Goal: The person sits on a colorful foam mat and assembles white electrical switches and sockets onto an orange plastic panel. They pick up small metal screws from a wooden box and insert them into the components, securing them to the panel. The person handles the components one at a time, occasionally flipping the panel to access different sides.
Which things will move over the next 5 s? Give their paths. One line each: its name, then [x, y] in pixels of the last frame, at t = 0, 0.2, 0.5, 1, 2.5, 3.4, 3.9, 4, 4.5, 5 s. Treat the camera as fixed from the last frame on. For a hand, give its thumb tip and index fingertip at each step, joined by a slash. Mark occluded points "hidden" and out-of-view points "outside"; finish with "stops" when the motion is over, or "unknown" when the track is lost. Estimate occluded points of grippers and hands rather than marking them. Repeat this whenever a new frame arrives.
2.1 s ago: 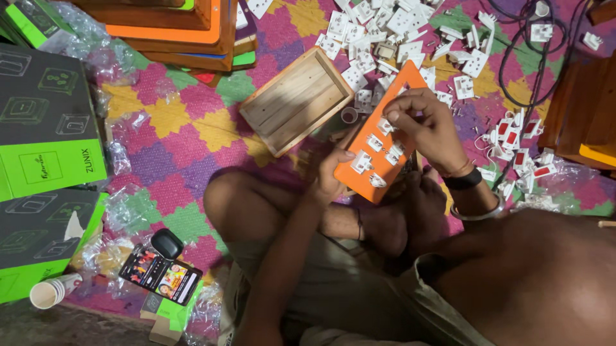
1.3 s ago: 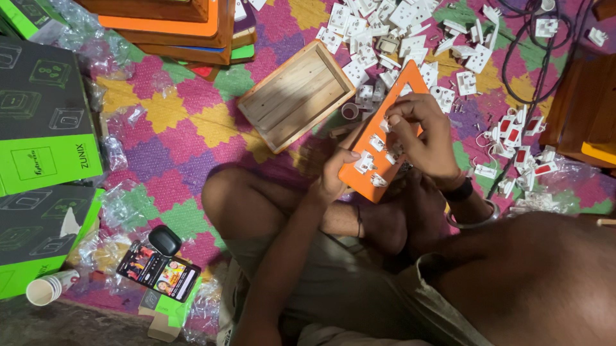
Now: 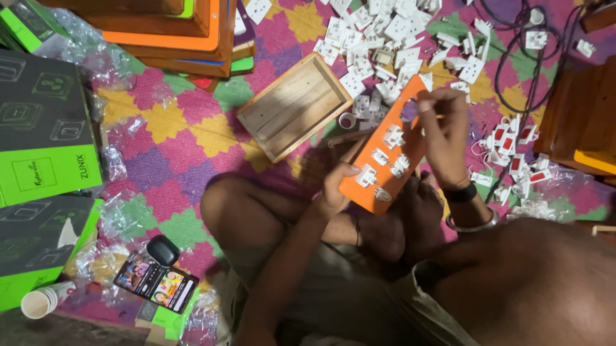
orange plastic switch panel: [389, 146] [394, 140] [415, 149] [385, 122] [353, 107] [353, 110] [355, 112] [355, 114] [352, 116] [350, 112]
narrow white switch module: hidden hidden hidden hidden [398, 113] [402, 116] [412, 124] [406, 117] [406, 116] [410, 106]
left hand: [355, 170]/[382, 133] [361, 184]/[383, 133] [374, 186]/[375, 134] [309, 136]/[322, 127] [303, 123]/[317, 109] [302, 129]/[320, 116] [304, 133]/[321, 121] [303, 134]/[321, 122] [304, 135]/[323, 120] [296, 136]/[314, 120]
right hand: [423, 104]/[432, 96] [429, 109]/[448, 81] [461, 150]/[463, 81] [447, 151]/[452, 89] [408, 113]/[411, 117] [399, 120]/[410, 116] [412, 127]/[417, 110] [409, 121]/[416, 109] [410, 116]/[414, 111] [414, 121]/[414, 106]

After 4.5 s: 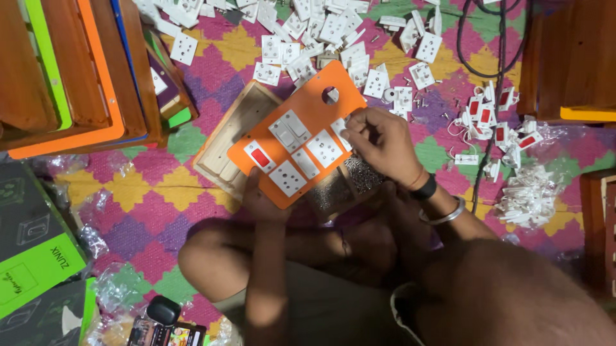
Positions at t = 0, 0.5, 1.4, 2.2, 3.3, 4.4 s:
orange plastic switch panel: [298, 135] [297, 130] [277, 131] [296, 124] [313, 129] [296, 127]
wide white switch module: hidden hidden hidden [396, 70] [353, 137] [339, 120]
left hand: [252, 170]/[271, 146] [246, 172]/[263, 149] [231, 176]/[244, 152] [246, 160]/[259, 137] [260, 163]/[273, 144] [250, 161]/[261, 138]
right hand: [345, 132]/[350, 124] [347, 139]/[342, 125] [432, 24]/[430, 13] [394, 83]/[403, 65] [374, 138]/[374, 130] [372, 145]/[363, 139]

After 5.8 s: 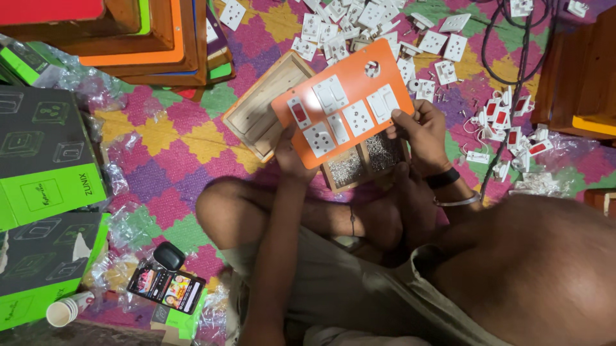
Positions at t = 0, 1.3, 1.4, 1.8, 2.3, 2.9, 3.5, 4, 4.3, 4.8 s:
orange plastic switch panel: [344, 104] [326, 101] [326, 100] [334, 102] [345, 106] [344, 103] [325, 106] [330, 109] [334, 112] [345, 115]
wide white switch module: [383, 104] [365, 95] [366, 94] [373, 97] [384, 103] [385, 98] [362, 98] [368, 103] [371, 106] [383, 114]
left hand: [290, 127]/[304, 112] [281, 124]/[295, 110] [281, 123]/[296, 107] [288, 124]/[302, 110] [297, 128]/[312, 112] [311, 132]/[308, 115] [284, 123]/[296, 111] [291, 126]/[303, 114] [293, 127]/[304, 114] [303, 132]/[311, 116]
right hand: [397, 112]/[401, 115] [395, 126]/[385, 127] [395, 125]/[385, 125] [395, 125]/[385, 121] [393, 122]/[388, 119] [384, 121]/[388, 130] [374, 143]/[371, 133] [388, 132]/[382, 129] [393, 132]/[391, 128] [408, 115]/[400, 111]

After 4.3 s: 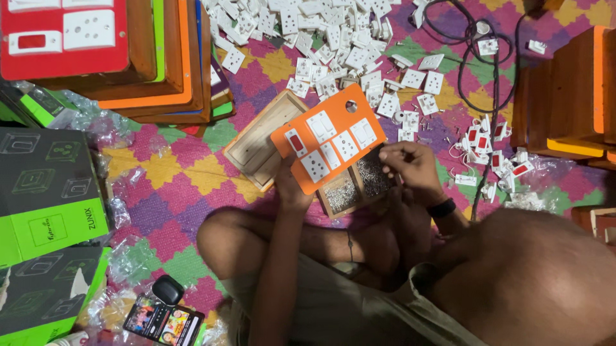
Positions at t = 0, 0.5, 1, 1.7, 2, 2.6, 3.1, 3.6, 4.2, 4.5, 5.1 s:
orange plastic switch panel: [329, 138] [339, 141] [345, 145] [345, 146] [344, 148] [344, 152] [346, 150] [346, 150] [316, 139] stops
wide white switch module: [363, 133] [375, 139] [382, 145] [381, 147] [382, 148] [381, 153] [383, 152] [383, 152] [352, 129] [346, 126] [351, 129]
left hand: [291, 154]/[301, 142] [300, 158]/[308, 143] [301, 160]/[315, 146] [303, 159]/[316, 147] [303, 160]/[316, 148] [296, 163]/[312, 151] [296, 167]/[313, 150] [299, 164]/[313, 152] [278, 154]/[289, 142] [273, 155]/[284, 141] [277, 155]/[290, 142]
right hand: [385, 156]/[383, 152] [398, 140]/[390, 136] [389, 133]/[388, 131] [387, 132]/[387, 133] [391, 133]/[391, 123] [387, 140]/[386, 129] [388, 137]/[389, 132] [390, 140]/[389, 133] [383, 149]/[380, 147] [370, 175]/[370, 163] [373, 164]/[376, 168]

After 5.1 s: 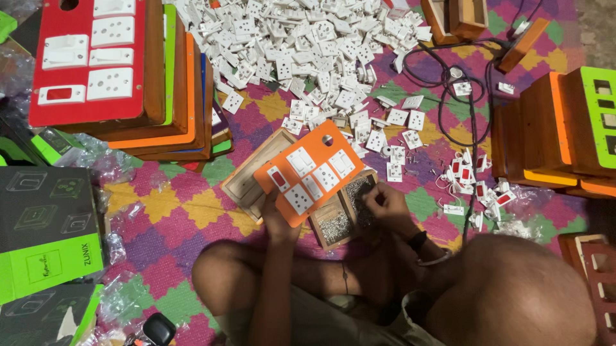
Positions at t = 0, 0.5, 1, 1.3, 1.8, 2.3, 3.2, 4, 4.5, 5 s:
orange plastic switch panel: [309, 173] [322, 172] [330, 177] [333, 177] [332, 182] [334, 185] [368, 243] [308, 220] [303, 213] [312, 207]
wide white switch module: [342, 163] [354, 165] [362, 178] [365, 176] [367, 180] [369, 184] hidden [292, 191] [284, 186] [299, 181]
left hand: [273, 189]/[285, 177] [284, 185]/[292, 172] [288, 195]/[303, 182] [290, 195]/[305, 181] [293, 197]/[303, 184] [294, 195]/[306, 183] [398, 252]/[370, 200] [276, 226]/[293, 203] [267, 224]/[283, 201] [277, 218]/[293, 197]
right hand: [364, 196]/[368, 199] [369, 190]/[365, 189] [364, 173]/[362, 170] [365, 170]/[371, 160] [365, 174]/[370, 156] [365, 173]/[373, 158] [365, 188]/[355, 198] [377, 188]/[369, 189] [347, 244]/[337, 237] [353, 237]/[347, 235]

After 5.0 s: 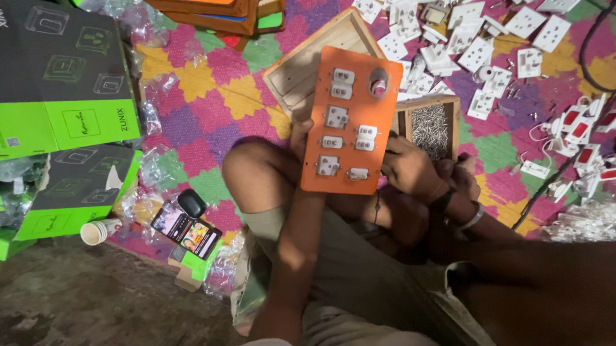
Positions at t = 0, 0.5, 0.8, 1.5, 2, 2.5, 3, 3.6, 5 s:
orange plastic switch panel: [350, 120] [368, 129] [371, 129] [373, 130] [373, 132] [372, 133] [372, 131] [321, 112] [374, 126]
wide white switch module: [343, 84] [366, 91] [375, 93] [377, 94] [379, 94] [376, 95] [377, 93] [301, 71] [377, 88]
left hand: [306, 123]/[332, 102] [330, 124]/[353, 120] [329, 125]/[350, 115] [329, 125]/[352, 114] [332, 125]/[355, 115] [333, 126]/[356, 114] [333, 127]/[357, 115] [284, 118]/[304, 98] [323, 127]/[346, 108]
right hand: [386, 166]/[381, 162] [404, 92]/[397, 94] [399, 88]/[393, 92] [396, 92]/[396, 94] [395, 97]/[396, 91] [400, 109]/[392, 101] [402, 107]/[398, 91] [390, 144]/[390, 128] [392, 99]/[387, 101]

